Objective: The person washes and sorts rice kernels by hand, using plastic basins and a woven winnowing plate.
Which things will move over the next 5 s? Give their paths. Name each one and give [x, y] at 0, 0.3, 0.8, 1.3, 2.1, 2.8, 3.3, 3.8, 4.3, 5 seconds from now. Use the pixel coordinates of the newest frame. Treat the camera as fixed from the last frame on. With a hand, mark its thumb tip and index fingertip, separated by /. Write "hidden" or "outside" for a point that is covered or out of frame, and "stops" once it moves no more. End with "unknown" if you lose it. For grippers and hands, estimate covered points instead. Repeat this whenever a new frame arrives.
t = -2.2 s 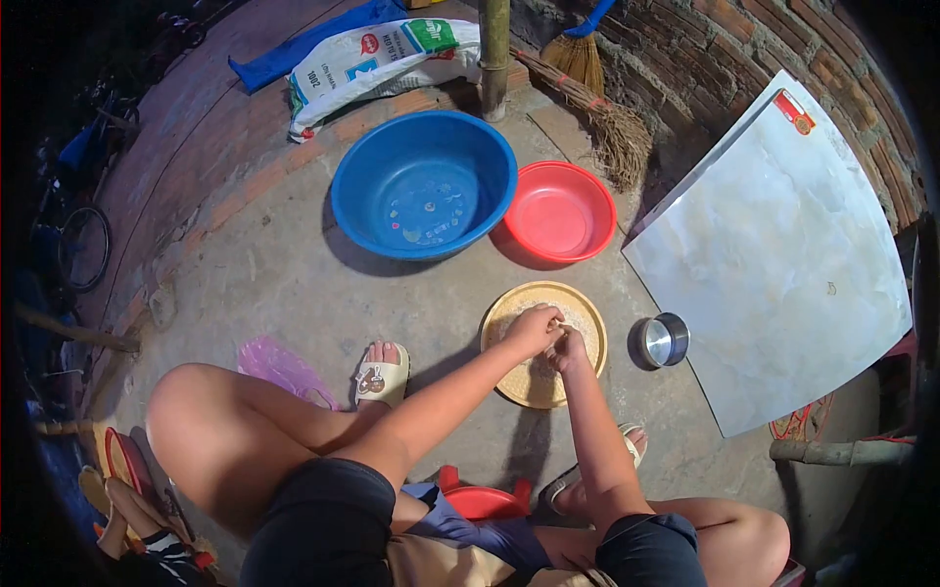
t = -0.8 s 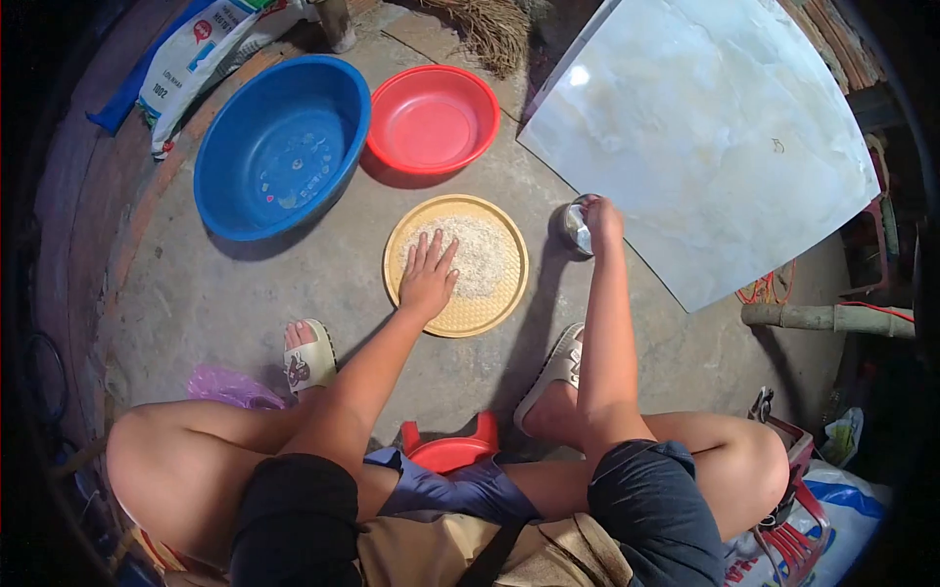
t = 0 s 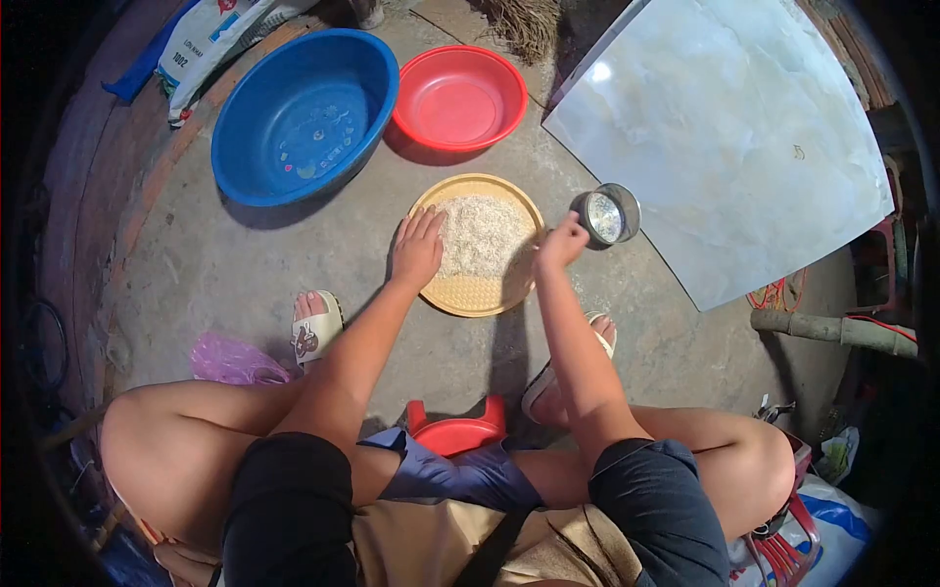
small steel cup: [609, 214] [610, 213] [529, 183] [476, 223] [567, 178] [571, 185] stops
right hand: [572, 214]/[570, 223] [603, 225]/[596, 233] [543, 213]/[554, 211] [506, 225]/[521, 220] [575, 198]/[576, 198] [541, 211]/[529, 217] [504, 213]/[486, 220] [512, 219]/[500, 218] [506, 214]/[489, 215] [503, 218]/[488, 220]

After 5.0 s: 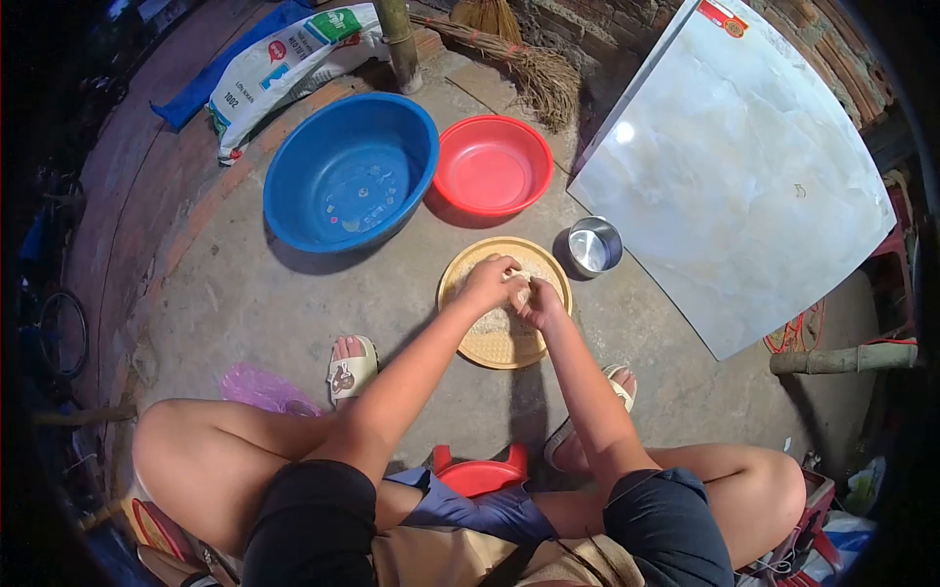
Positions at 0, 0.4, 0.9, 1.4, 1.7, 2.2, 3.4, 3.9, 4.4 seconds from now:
round woven winnowing plate: [504, 302] [504, 302] [504, 302] [504, 302] [504, 302] [504, 302] [504, 302] [500, 300] [480, 302]
left hand: [522, 285]/[519, 272] [497, 316]/[498, 308] [512, 290]/[505, 282] [525, 290]/[530, 278] [499, 296]/[496, 268] [494, 312]/[493, 280] [467, 271]/[481, 273] [464, 257]/[460, 257] [423, 286]/[413, 284]
right hand: [531, 277]/[517, 279] [545, 282]/[536, 281] [540, 279]/[528, 277] [540, 278]/[524, 276] [541, 267]/[530, 262] [587, 227]/[595, 229] [513, 280]/[512, 275] [560, 280]/[566, 277] [547, 295]/[551, 297]

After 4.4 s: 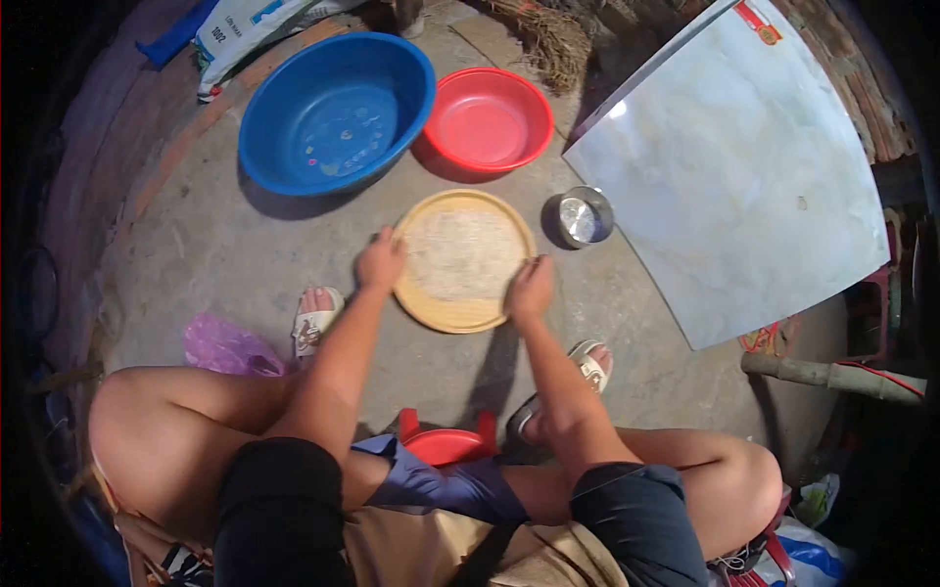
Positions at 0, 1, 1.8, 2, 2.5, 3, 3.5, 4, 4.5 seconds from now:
round woven winnowing plate: [461, 261] [495, 264] [439, 265] [494, 274] [480, 265] stops
left hand: [402, 239]/[391, 236] [435, 243]/[420, 239] [380, 250]/[366, 251] [430, 251]/[416, 247] [420, 246]/[406, 242] [416, 241]/[406, 237] [469, 261]/[465, 229] [495, 310]/[494, 302] [496, 206]/[494, 229]
right hand: [533, 261]/[536, 264] [562, 265]/[566, 265] [510, 257]/[515, 254] [559, 271]/[562, 269] [548, 261]/[554, 260] [541, 258]/[546, 258] [539, 259]/[547, 260] [540, 260]/[547, 261] [483, 231]/[471, 231]

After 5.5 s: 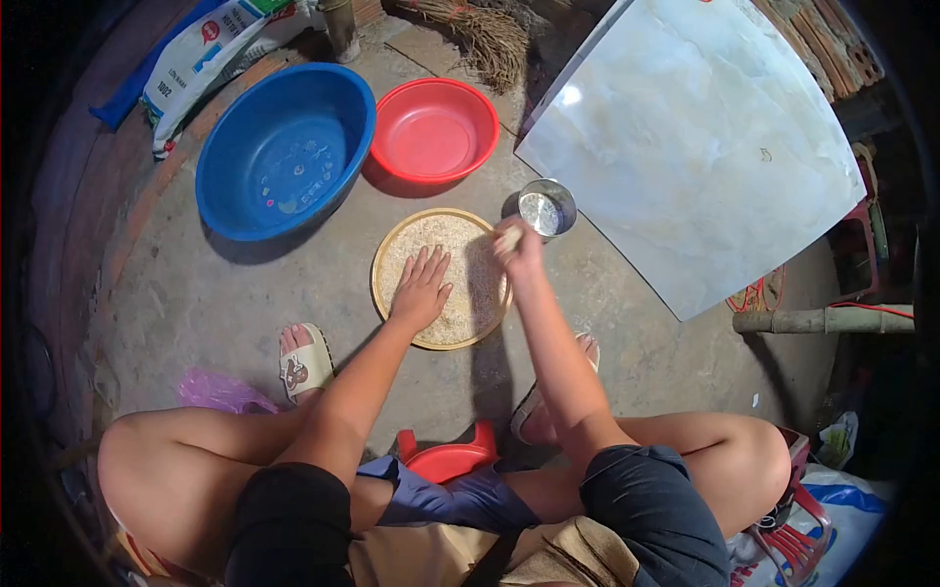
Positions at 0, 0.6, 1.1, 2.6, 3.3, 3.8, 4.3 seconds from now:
left hand: [448, 284]/[446, 253] [445, 284]/[445, 257] [409, 232]/[428, 232] [409, 237]/[423, 239] [405, 242]/[415, 242] [405, 244]/[415, 246] [466, 254]/[465, 246]
right hand: [517, 216]/[510, 218] [463, 266]/[462, 246] [424, 258]/[423, 246] [420, 257]/[424, 248] [437, 264]/[437, 254] [409, 266]/[409, 259] [457, 238]/[439, 243]

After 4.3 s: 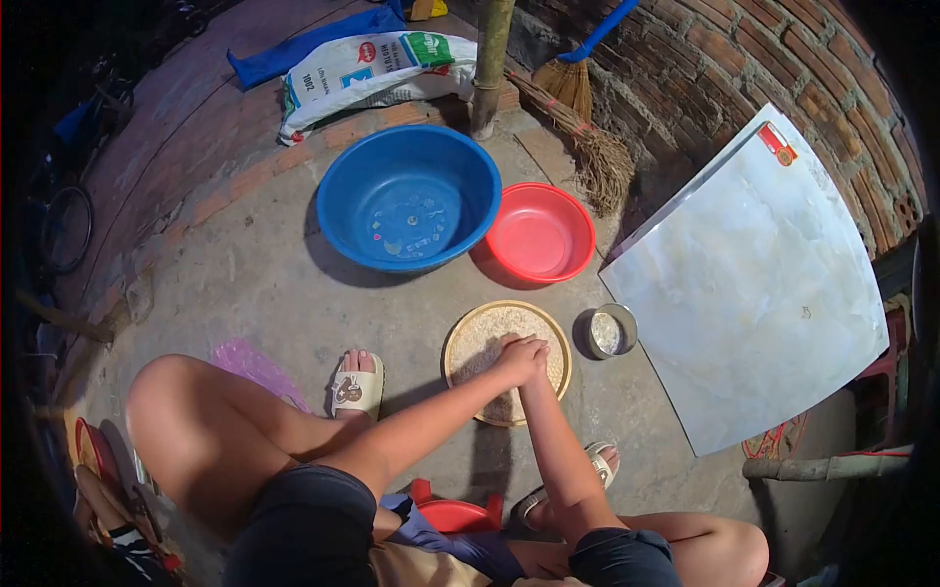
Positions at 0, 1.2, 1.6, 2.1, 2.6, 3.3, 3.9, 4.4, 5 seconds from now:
left hand: [541, 348]/[540, 341] [493, 321]/[500, 323] [483, 306]/[496, 309] [500, 320]/[510, 325] [487, 309]/[500, 315] [496, 316]/[507, 321] [491, 296]/[505, 299] [572, 308]/[568, 299] [667, 474]/[655, 452]
right hand: [536, 332]/[522, 332] [511, 349]/[513, 345] [523, 338]/[527, 335] [509, 337]/[511, 332] [781, 565]/[759, 562] [772, 499]/[732, 543] [704, 576]/[684, 538] [568, 298]/[555, 280] [637, 314]/[628, 326]

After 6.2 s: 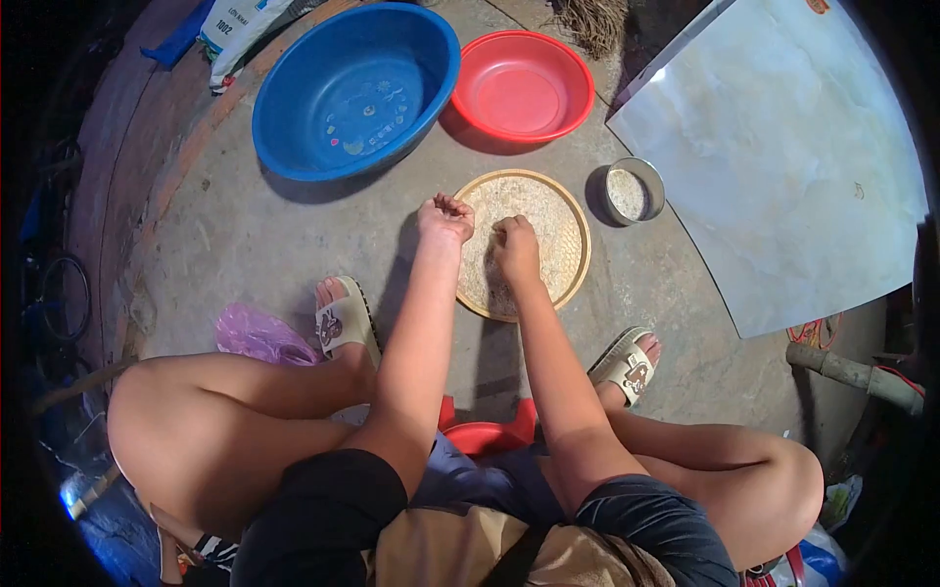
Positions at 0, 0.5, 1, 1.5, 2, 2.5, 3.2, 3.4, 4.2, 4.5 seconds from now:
left hand: [434, 197]/[438, 196] [460, 182]/[476, 180] [429, 182]/[450, 181] [437, 187]/[457, 188] [450, 194]/[463, 195] [447, 206]/[462, 207] [448, 205]/[463, 206] [450, 209]/[465, 207] [447, 199]/[462, 197] [458, 185]/[468, 192]
right hand: [498, 236]/[501, 229] [485, 197]/[480, 189] [514, 234]/[515, 228] [508, 200]/[512, 187] [468, 210]/[468, 207] [505, 215]/[508, 210] [493, 222]/[496, 215] [470, 211]/[472, 208] [454, 211]/[453, 202] [501, 181]/[486, 187]

